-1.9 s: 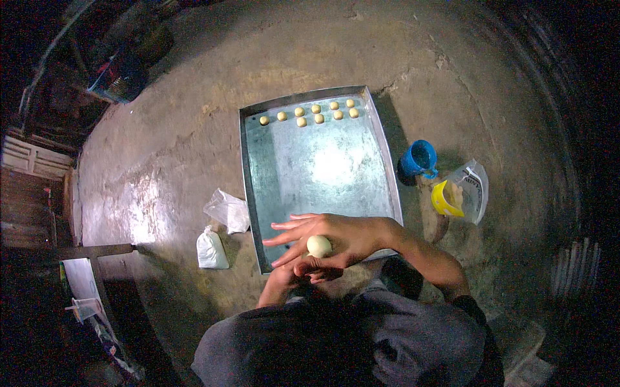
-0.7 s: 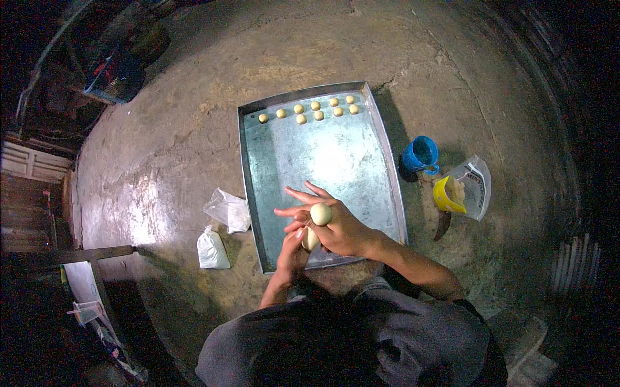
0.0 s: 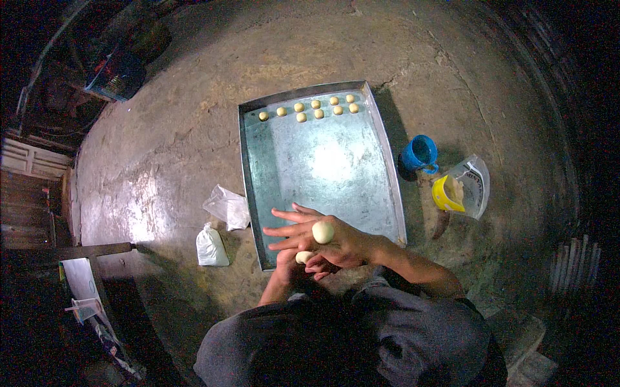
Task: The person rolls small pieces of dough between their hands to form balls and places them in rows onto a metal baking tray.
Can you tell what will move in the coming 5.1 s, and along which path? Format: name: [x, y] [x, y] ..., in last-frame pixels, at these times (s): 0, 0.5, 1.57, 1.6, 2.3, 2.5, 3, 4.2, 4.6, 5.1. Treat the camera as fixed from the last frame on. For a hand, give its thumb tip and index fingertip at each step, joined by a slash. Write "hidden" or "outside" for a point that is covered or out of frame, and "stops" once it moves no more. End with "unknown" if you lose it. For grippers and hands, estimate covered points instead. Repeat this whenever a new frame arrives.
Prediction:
round pale dough ball: [323, 231] [321, 222] [341, 207] [338, 214] [324, 224] [320, 226] [311, 232] [307, 240] [304, 243] hidden
small irregular dough scrap: [304, 256] [302, 230] hidden hidden [277, 255] stops
left hand: [291, 243]/[316, 252] [307, 236]/[312, 216] [291, 242]/[285, 229] [292, 242]/[285, 227] [299, 196]/[343, 185] [286, 204]/[335, 189] [288, 187]/[327, 175] [282, 202]/[310, 185] [277, 201]/[310, 184] [296, 201]/[344, 185]
right hand: [299, 256]/[275, 247] [302, 248]/[281, 205] [338, 220]/[322, 195] [337, 227]/[320, 204] [303, 246]/[292, 218] [290, 268]/[290, 218] [352, 172]/[341, 153] [314, 246]/[308, 229] [323, 232]/[326, 177] [274, 270]/[272, 202]

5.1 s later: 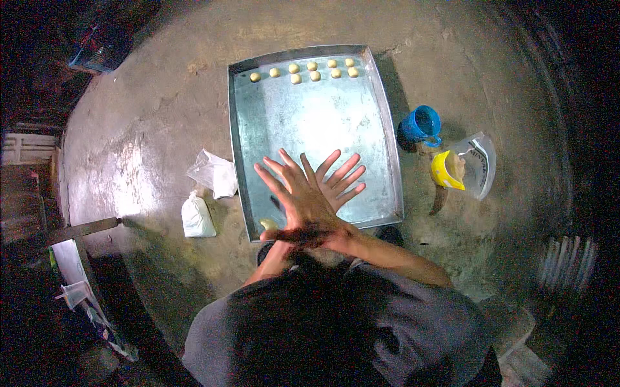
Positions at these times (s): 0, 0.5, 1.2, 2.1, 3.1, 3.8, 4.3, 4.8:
left hand: [285, 164]/[338, 149] [271, 179]/[307, 155] [318, 164]/[296, 141] [357, 184]/[357, 162] [275, 158]/[309, 136] [264, 167]/[297, 144] unknown
right hand: [261, 242]/[259, 165] [258, 191]/[266, 102] [320, 159]/[283, 172] [330, 160]/[283, 171] [245, 209]/[252, 135] [250, 216]/[257, 157] [294, 147]/[280, 134] [324, 170]/[281, 178]

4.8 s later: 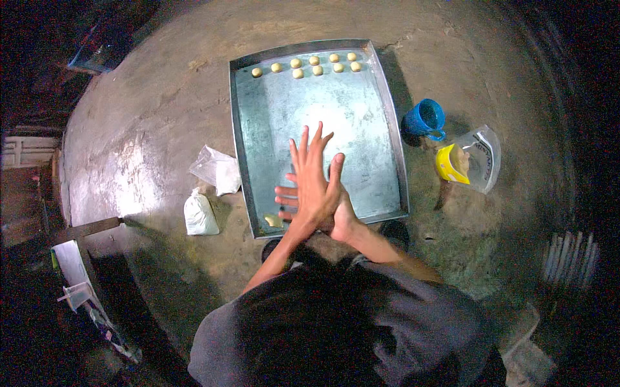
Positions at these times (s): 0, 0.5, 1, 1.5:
round pale dough ball: [310, 202] [308, 191] [306, 180] [317, 201]
left hand: [335, 156]/[327, 135] [347, 177]/[341, 143] [276, 154]/[314, 133] [272, 160]/[322, 135]
right hand: [333, 165]/[289, 175] [356, 159]/[315, 154] [311, 189]/[327, 133] [287, 157]/[284, 125]

